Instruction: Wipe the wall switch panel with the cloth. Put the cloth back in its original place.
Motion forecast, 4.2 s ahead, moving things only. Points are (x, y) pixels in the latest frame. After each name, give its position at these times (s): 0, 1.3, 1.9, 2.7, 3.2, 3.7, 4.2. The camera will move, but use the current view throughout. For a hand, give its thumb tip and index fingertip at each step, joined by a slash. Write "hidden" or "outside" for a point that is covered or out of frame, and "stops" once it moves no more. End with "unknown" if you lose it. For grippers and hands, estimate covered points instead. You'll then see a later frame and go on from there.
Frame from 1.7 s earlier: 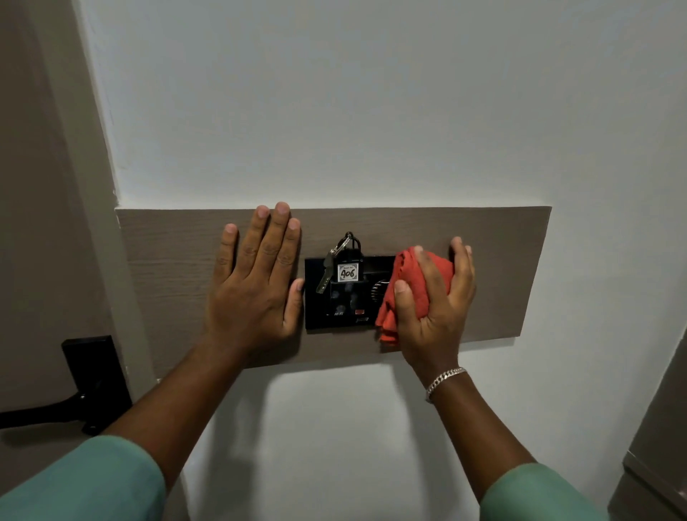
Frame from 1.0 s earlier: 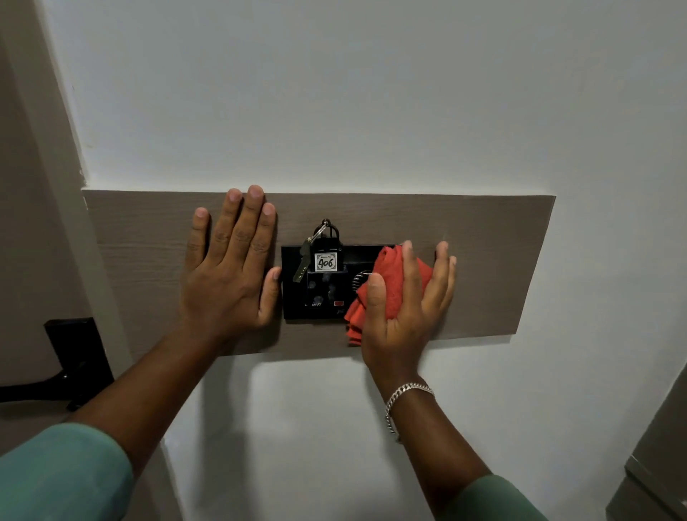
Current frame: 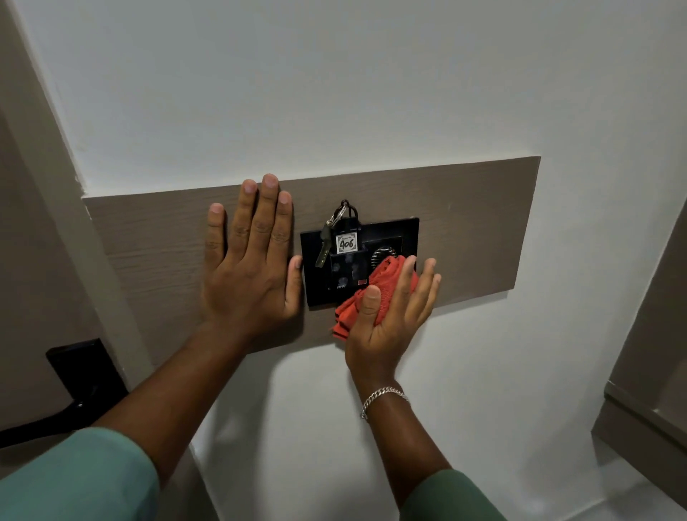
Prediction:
folded red cloth: (376, 295) (344, 271) (372, 280) (390, 259) (451, 308) (637, 361) outside
left hand: (294, 250)/(275, 187) (292, 251)/(274, 188) (293, 253)/(275, 190) (294, 279)/(267, 207) (451, 291)/(440, 277) (637, 332)/(621, 326) outside/(683, 425)
right hand: (380, 285)/(411, 258) (325, 263)/(353, 225) (360, 263)/(384, 229) (385, 267)/(374, 236) (434, 303)/(440, 252) (664, 355)/(669, 333) outside

